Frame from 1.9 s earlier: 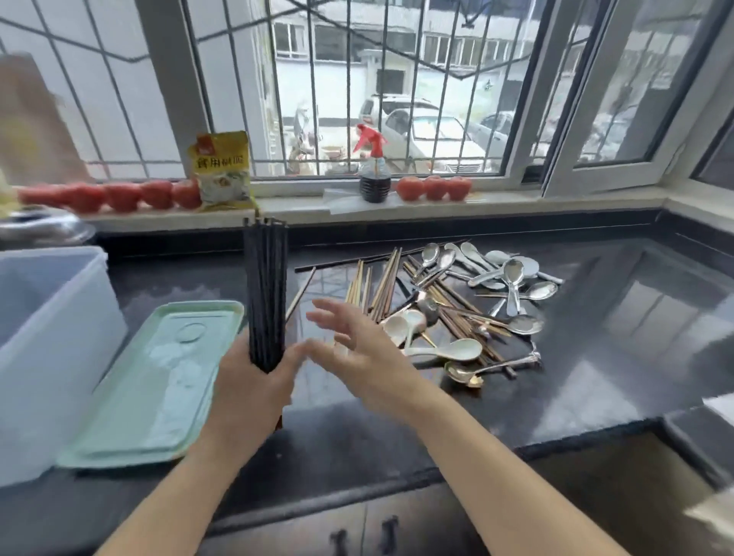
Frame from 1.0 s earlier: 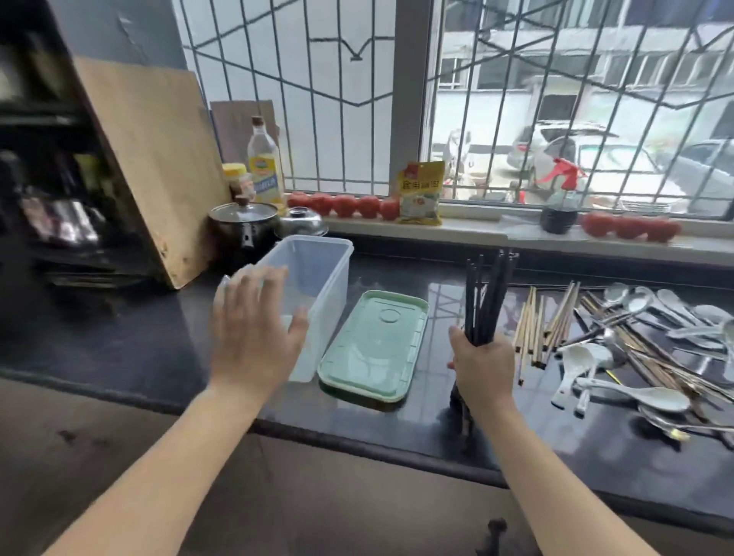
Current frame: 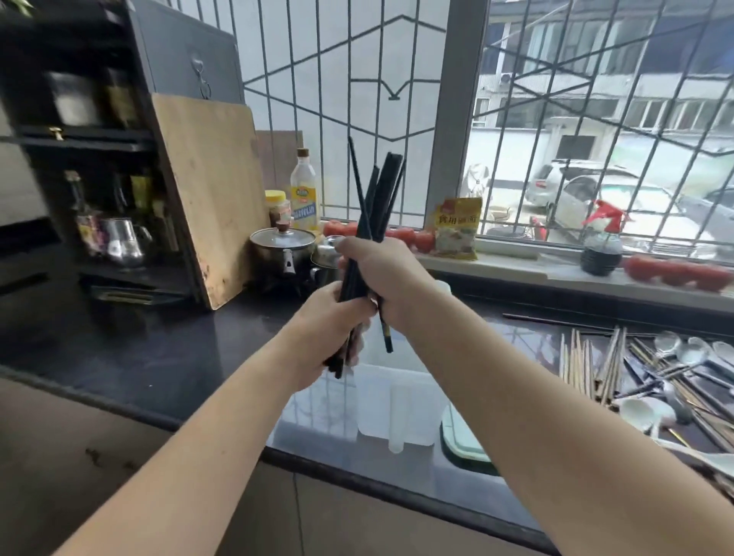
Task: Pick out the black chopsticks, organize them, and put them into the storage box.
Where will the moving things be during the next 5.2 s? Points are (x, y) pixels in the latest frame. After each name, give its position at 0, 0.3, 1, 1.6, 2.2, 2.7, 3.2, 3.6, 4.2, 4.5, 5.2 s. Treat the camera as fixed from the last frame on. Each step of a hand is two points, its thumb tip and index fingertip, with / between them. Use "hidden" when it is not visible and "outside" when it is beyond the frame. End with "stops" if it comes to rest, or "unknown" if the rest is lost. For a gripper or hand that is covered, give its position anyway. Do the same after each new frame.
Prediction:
bundle of black chopsticks: (362, 264) (270, 264) (259, 339) (251, 362) (251, 358) (266, 371) (282, 370) (289, 365) (295, 373) (303, 375) (293, 369)
black chopstick: hidden hidden hidden hidden hidden (328, 231) (402, 364) (398, 362) (393, 360) (393, 360) hidden
black chopstick: hidden hidden hidden hidden hidden hidden hidden hidden (350, 243) (398, 336) hidden
left hand: (372, 314)/(370, 312) (264, 300)/(268, 263) (280, 340)/(281, 350) (267, 347)/(276, 371) (269, 339)/(274, 367) (281, 362)/(275, 357) (298, 362)/(297, 355) (307, 356)/(316, 349) (315, 357)/(319, 360) (322, 361)/(324, 360) (311, 360)/(313, 359)
right hand: (333, 244)/(336, 255) (240, 264)/(243, 275) (243, 361)/(237, 364) (285, 391)/(287, 395) (282, 377)/(278, 389) (357, 251)/(340, 220) (404, 350)/(405, 352) (308, 321)/(322, 340) (341, 235)/(339, 252) (407, 326)/(405, 337) (307, 316)/(317, 334)

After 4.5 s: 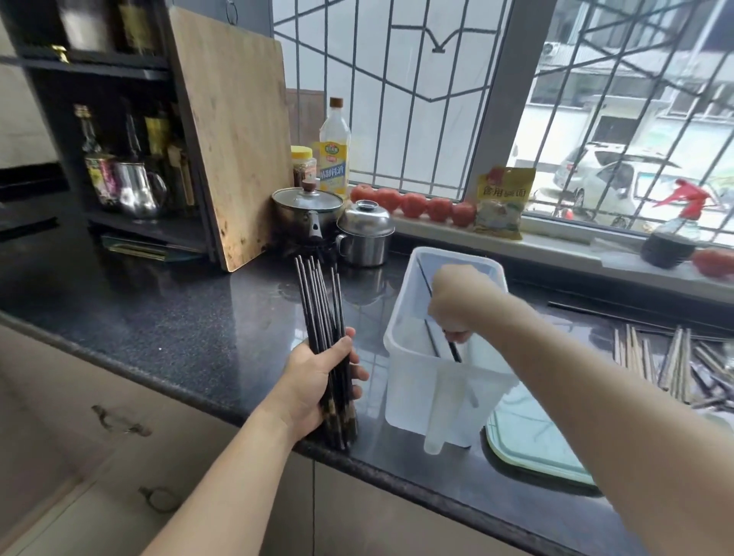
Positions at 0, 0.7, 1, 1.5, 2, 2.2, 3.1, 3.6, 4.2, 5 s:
bundle of black chopsticks: (329, 353) (321, 346) (323, 346) (317, 348) (314, 347) (316, 348) (317, 354) (317, 353) (331, 356) (315, 357)
black chopstick: hidden (342, 329) (344, 329) (451, 279) hidden hidden hidden hidden hidden hidden
black chopstick: hidden hidden hidden hidden hidden hidden hidden hidden (353, 338) (437, 291)
left hand: (352, 339)/(353, 338) (343, 338)/(344, 337) (352, 343)/(350, 337) (341, 330)/(346, 332) (336, 329)/(348, 321) (340, 330)/(351, 325) (339, 326)/(339, 334) (333, 329)/(342, 336) (353, 343)/(364, 345) (334, 328)/(341, 330)
right hand: (454, 308)/(451, 320) (342, 287)/(352, 309) (340, 287)/(360, 307) (460, 240)/(461, 248) (431, 260)/(428, 274) (363, 271)/(363, 291) (438, 304)/(444, 301) (419, 252)/(410, 269) (352, 288)/(365, 305) (445, 262)/(447, 278)

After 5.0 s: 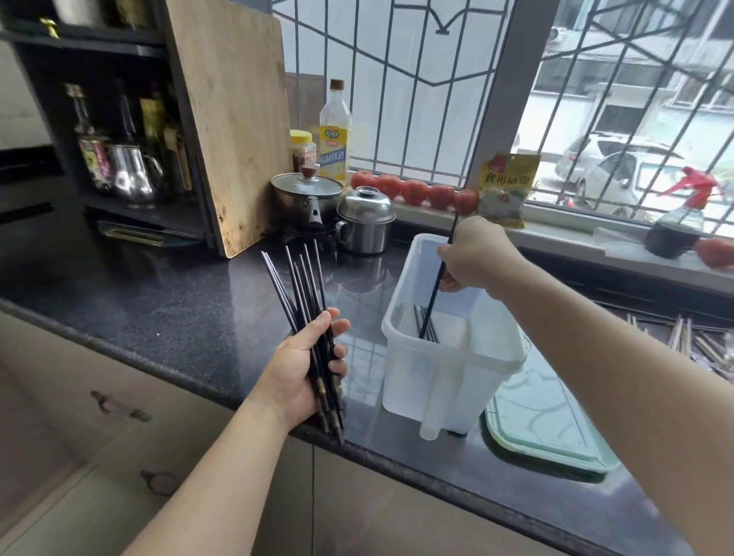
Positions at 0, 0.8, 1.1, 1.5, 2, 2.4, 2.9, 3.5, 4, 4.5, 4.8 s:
black chopstick: hidden hidden hidden hidden (429, 201) (446, 283) (434, 288) hidden hidden hidden hidden
right hand: (447, 249)/(449, 265) (430, 280)/(435, 287) (384, 248)/(385, 268) (403, 233)/(412, 260) (472, 143)/(457, 162) (447, 240)/(451, 251) (444, 263)/(446, 278) (431, 215)/(422, 233) (428, 356)/(433, 359) (438, 344)/(439, 351) (435, 250)/(432, 267)

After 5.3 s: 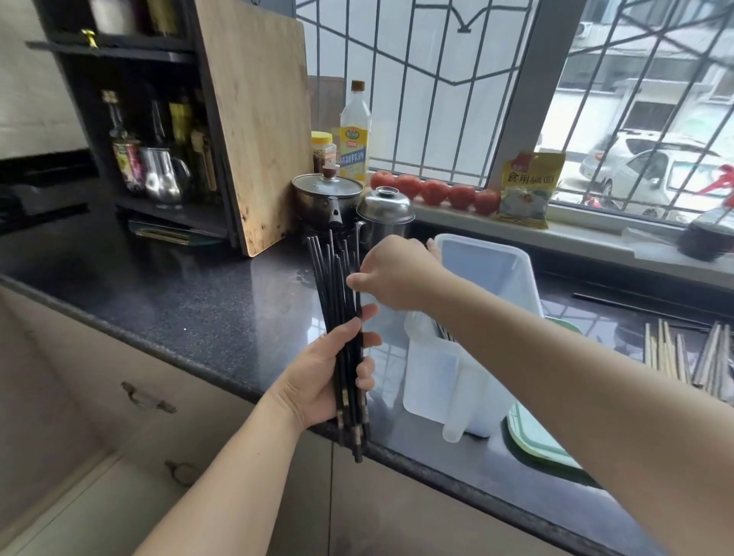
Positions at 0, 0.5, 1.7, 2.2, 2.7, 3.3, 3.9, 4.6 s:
bundle of black chopsticks: (345, 342) (310, 286) (350, 305) (335, 302) (336, 304) (346, 301) (340, 302) (339, 300)
black chopstick: (358, 321) (528, 139) hidden hidden hidden hidden hidden hidden
black chopstick: hidden hidden (371, 294) (486, 256) hidden hidden hidden hidden
black chopstick: hidden hidden hidden hidden (361, 300) (372, 292) (461, 309) hidden
left hand: (367, 321)/(380, 311) (329, 264)/(336, 272) (365, 317)/(370, 322) (351, 310)/(356, 318) (357, 317)/(361, 313) (366, 315)/(370, 319) (355, 313)/(362, 319) (361, 312)/(365, 312)
right hand: (348, 272)/(373, 297) (536, 115)/(528, 132) (366, 257)/(393, 282) (486, 198)/(491, 221) (472, 287)/(465, 293) (374, 256)/(387, 279) (465, 308)/(472, 319) (437, 222)/(430, 241)

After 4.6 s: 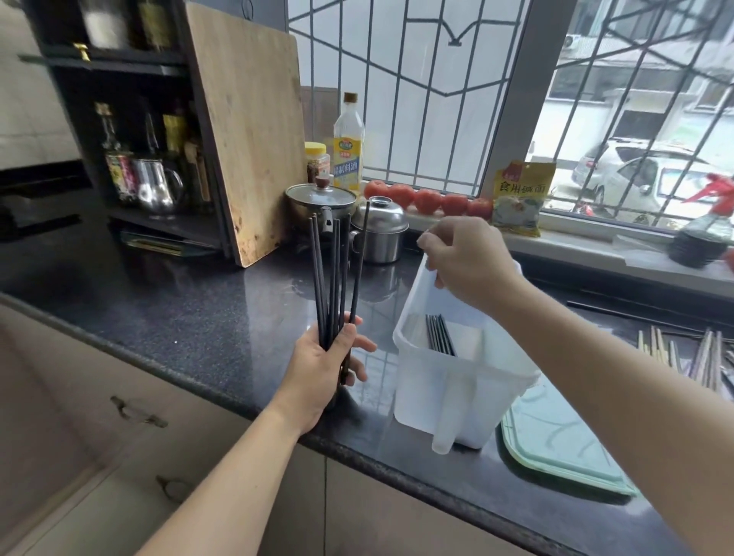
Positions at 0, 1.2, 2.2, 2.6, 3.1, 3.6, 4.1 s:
black chopstick: hidden hidden (516, 176) (452, 321) hidden hidden hidden
black chopstick: hidden hidden hidden hidden hidden (371, 307) (467, 315)
left hand: (353, 324)/(358, 323) (338, 328)/(338, 335) (343, 321)/(345, 336) (345, 324)/(353, 331) (347, 321)/(353, 328) (349, 321)/(360, 322) (337, 321)/(349, 322)
right hand: (429, 233)/(421, 252) (462, 318)/(464, 329) (525, 140)/(510, 174) (445, 308)/(466, 328) (444, 228)/(438, 240) (374, 265)/(390, 287) (479, 299)/(477, 317)

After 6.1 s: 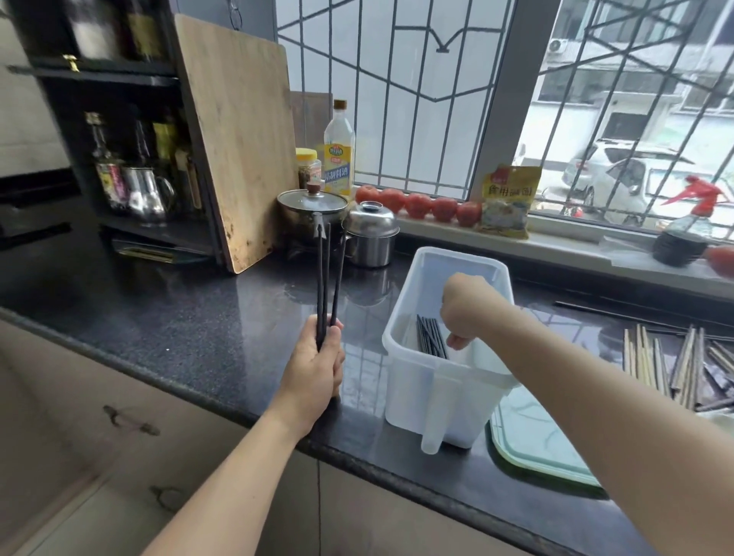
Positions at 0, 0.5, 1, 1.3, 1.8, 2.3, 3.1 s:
bundle of black chopsticks: (325, 318) (329, 317) (326, 318) (325, 318) (326, 319) (354, 323) (323, 314)
black chopstick: hidden hidden (454, 213) (452, 302) hidden hidden hidden
black chopstick: hidden hidden hidden hidden hidden (363, 306) (431, 333)
left hand: (333, 324)/(342, 334) (339, 327)/(351, 321) (338, 328)/(351, 319) (333, 325)/(348, 309) (331, 329)/(348, 330) (354, 336)/(371, 325) (324, 334)/(340, 342)
right hand: (449, 319)/(447, 321) (385, 262)/(378, 266) (465, 192)/(449, 211) (453, 279)/(458, 292) (451, 230)/(432, 230) (366, 287)/(381, 305) (452, 327)/(452, 329)

